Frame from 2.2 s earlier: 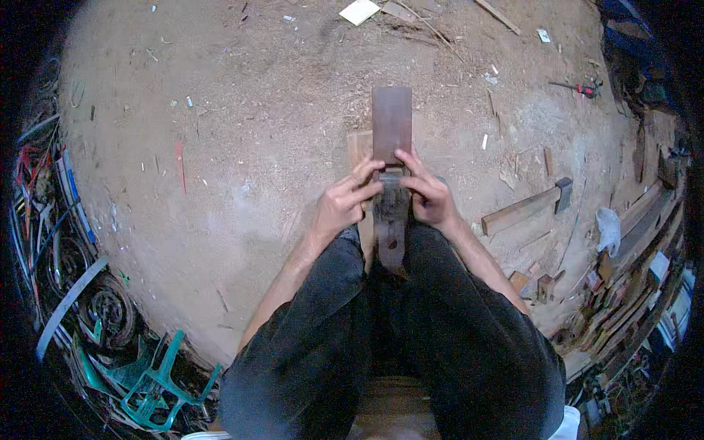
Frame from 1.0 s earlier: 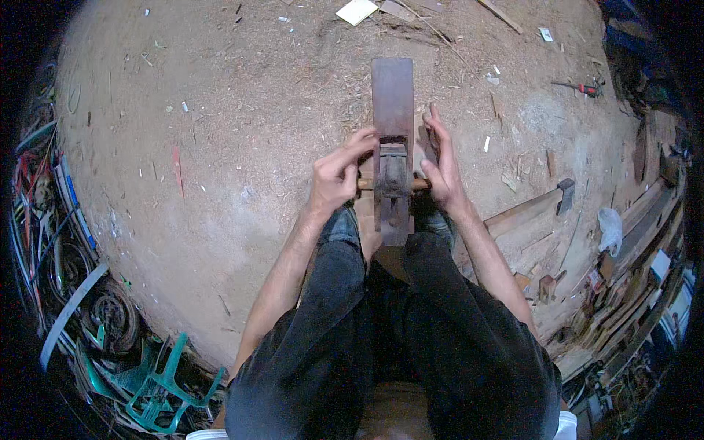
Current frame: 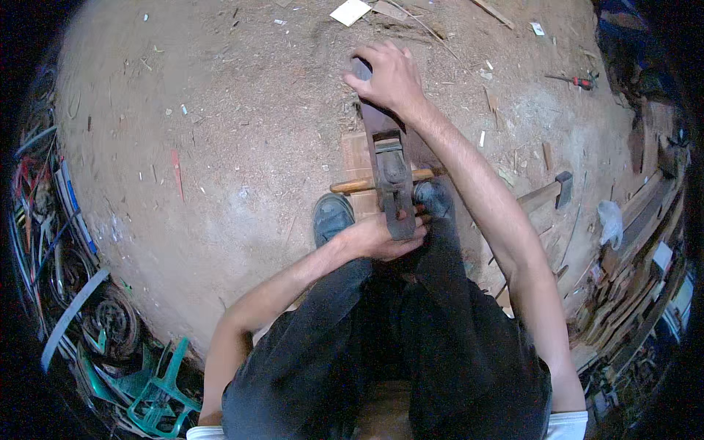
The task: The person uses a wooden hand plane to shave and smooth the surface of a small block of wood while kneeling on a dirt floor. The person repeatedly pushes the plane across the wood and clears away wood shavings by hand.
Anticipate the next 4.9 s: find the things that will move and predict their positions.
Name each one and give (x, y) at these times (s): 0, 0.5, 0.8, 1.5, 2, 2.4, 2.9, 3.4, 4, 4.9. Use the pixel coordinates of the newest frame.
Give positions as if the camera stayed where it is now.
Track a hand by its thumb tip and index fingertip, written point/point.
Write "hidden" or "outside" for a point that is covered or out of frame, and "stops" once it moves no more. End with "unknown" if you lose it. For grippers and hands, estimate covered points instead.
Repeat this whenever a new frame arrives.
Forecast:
wooden hand plane: (387, 148) (402, 171) (394, 181) (390, 156) (396, 164) (400, 147) (391, 110) (397, 177) (382, 172) (386, 192)
light wooden block: (361, 170) (368, 174) (362, 171) (358, 164) (361, 168) (366, 161) (365, 145) (357, 142) (357, 142) (349, 139)
left hand: (410, 248)/(416, 240) (400, 220)/(417, 220) (399, 239)/(407, 240) (404, 221)/(412, 219) (395, 216)/(404, 222) (399, 233)/(413, 227) (421, 198)/(413, 195) (397, 244)/(406, 236) (366, 265)/(379, 260) (366, 167)/(362, 139)
right hand: (347, 75)/(357, 57) (380, 96)/(387, 82) (374, 101)/(380, 88) (358, 82)/(366, 66) (375, 82)/(384, 67) (377, 68)/(384, 55) (356, 41)/(367, 25) (371, 99)/(377, 83) (367, 97)/(374, 83) (393, 126)/(399, 113)

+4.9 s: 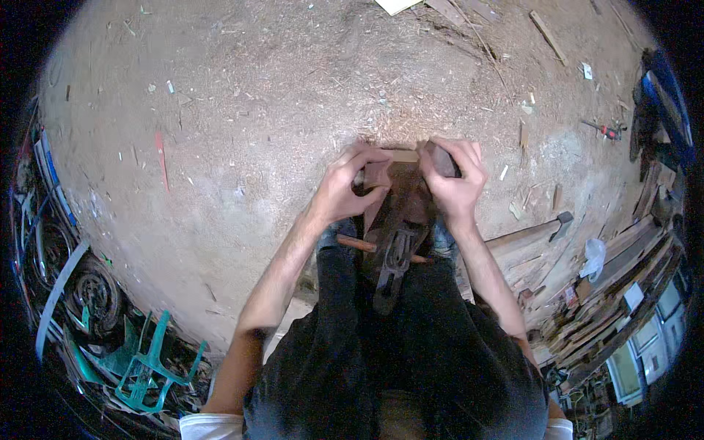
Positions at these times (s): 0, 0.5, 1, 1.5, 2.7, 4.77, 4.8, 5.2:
wooden hand plane: (405, 225) (402, 233) (404, 223) (396, 198) (395, 224) (406, 175) (403, 171) (404, 198)
light wooden block: (385, 181) (385, 211) (401, 304) stops
left hand: (384, 187)/(385, 157) (377, 177)/(377, 161) (372, 242)/(358, 244) (363, 206)/(352, 219) (381, 286)/(372, 210) (388, 263)/(395, 199) (387, 260)/(394, 194) (387, 271)/(401, 210)
right hand: (425, 152)/(436, 140) (421, 166)/(432, 147) (419, 245)/(425, 250) (415, 209)/(419, 219) (401, 292)/(415, 224) (408, 271)/(406, 213) (407, 267)/(405, 207) (413, 279)/(411, 227)

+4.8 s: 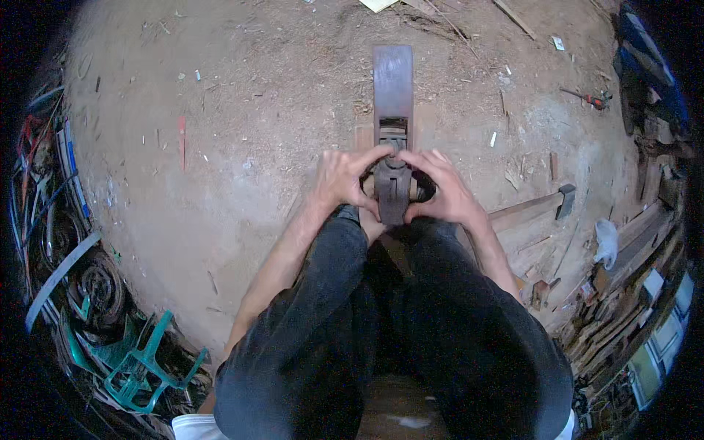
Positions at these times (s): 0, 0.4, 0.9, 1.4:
wooden hand plane: (393, 132) (396, 161) (399, 184) (406, 184)
left hand: (384, 224)/(387, 157) (385, 240)/(395, 175) (387, 265)/(395, 197) (387, 263)/(398, 198)
right hand: (404, 227)/(397, 164) (411, 243)/(405, 185) (412, 261)/(405, 203) (412, 256)/(407, 204)

